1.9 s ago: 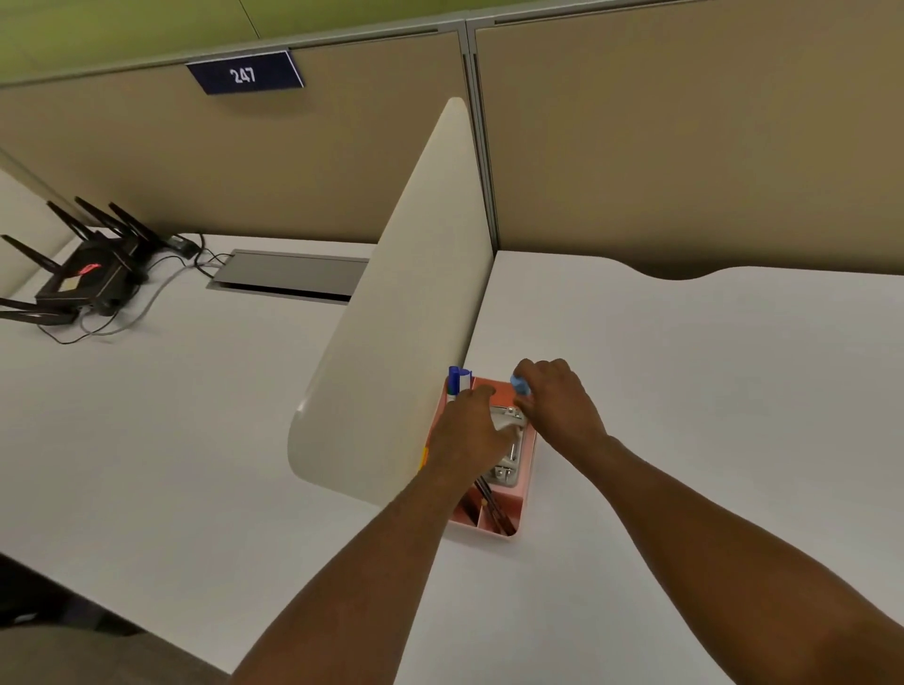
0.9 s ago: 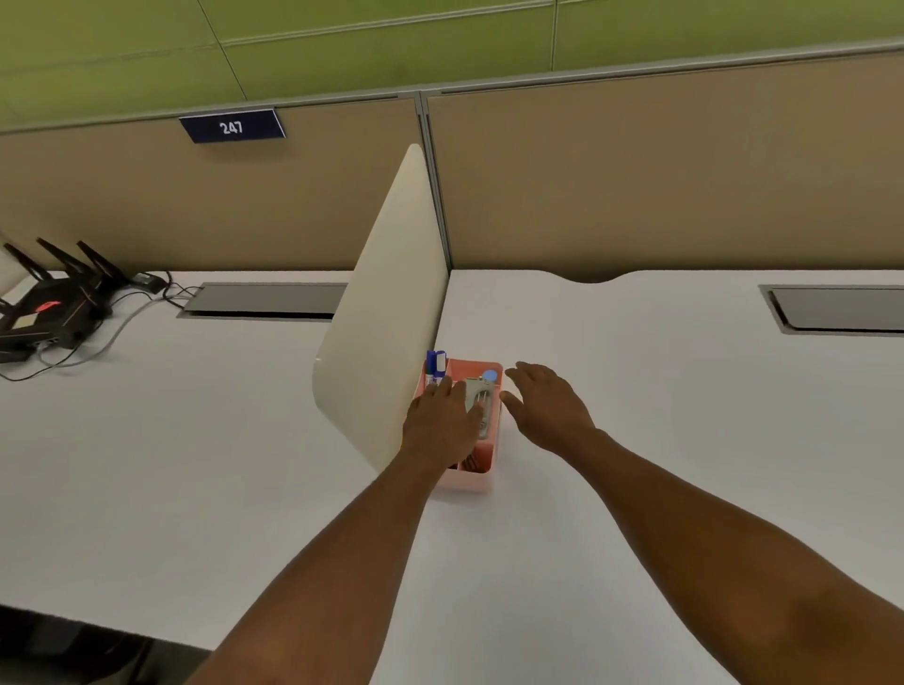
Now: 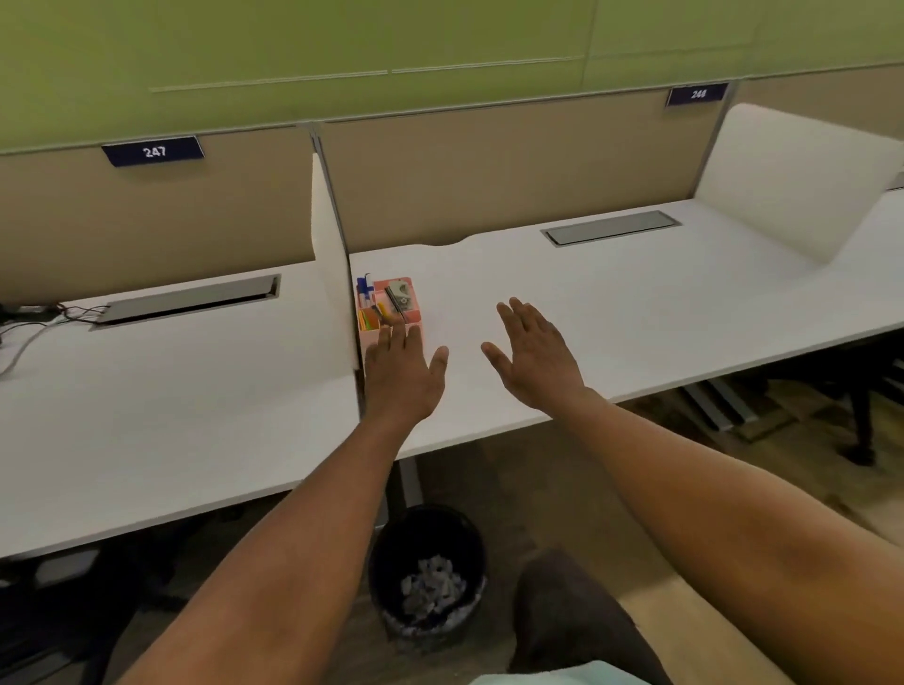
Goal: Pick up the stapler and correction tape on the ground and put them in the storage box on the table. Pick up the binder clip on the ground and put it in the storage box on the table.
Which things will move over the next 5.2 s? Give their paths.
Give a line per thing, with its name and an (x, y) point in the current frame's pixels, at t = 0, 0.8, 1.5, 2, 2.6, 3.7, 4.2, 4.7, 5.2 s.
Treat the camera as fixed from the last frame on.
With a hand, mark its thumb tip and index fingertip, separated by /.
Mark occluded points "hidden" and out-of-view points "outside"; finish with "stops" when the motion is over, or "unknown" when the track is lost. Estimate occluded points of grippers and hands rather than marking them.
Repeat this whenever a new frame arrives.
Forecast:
left hand: (442, 346)/(411, 319) (551, 552)/(547, 548) outside outside outside outside outside outside outside
right hand: (488, 343)/(506, 302) (630, 536)/(637, 508) outside outside outside outside outside outside (589, 683)/(588, 680)

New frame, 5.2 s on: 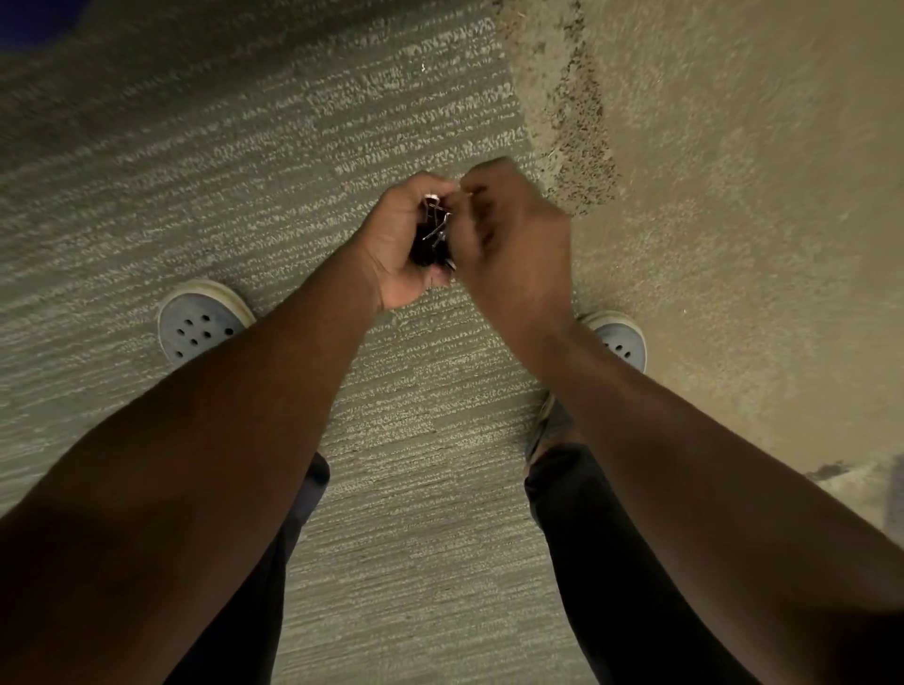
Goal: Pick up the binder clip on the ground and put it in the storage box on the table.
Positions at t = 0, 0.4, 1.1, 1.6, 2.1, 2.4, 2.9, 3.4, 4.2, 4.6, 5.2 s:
bunch of black binder clips: (431, 236) (393, 244) hidden hidden hidden hidden hidden hidden hidden hidden hidden
left hand: (459, 191)/(461, 211) (404, 183)/(425, 231) unknown
right hand: (470, 190)/(469, 180) (508, 197)/(508, 182) unknown

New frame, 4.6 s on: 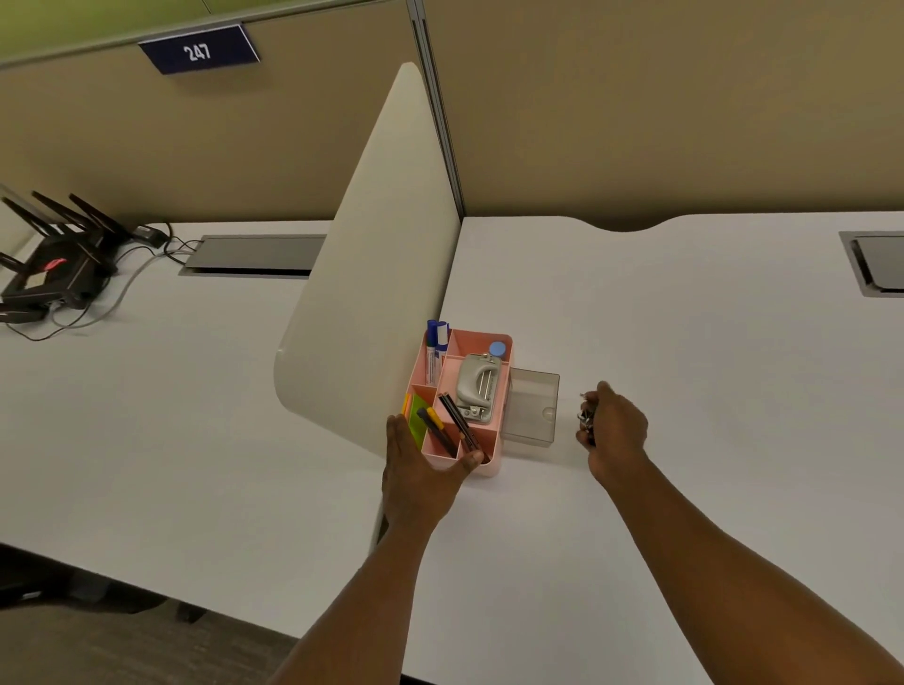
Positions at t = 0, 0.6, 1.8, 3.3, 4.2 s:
bunch of black binder clips: (588, 421) (530, 397) (531, 395) (531, 395) hidden
clear plastic drawer of the storage box: (531, 407) (531, 407) (531, 407) (531, 408) (509, 400)
right hand: (597, 390)/(584, 399) (542, 365)/(531, 371) (521, 403)/(562, 389) (547, 404)/(560, 388) (512, 420)/(520, 397)

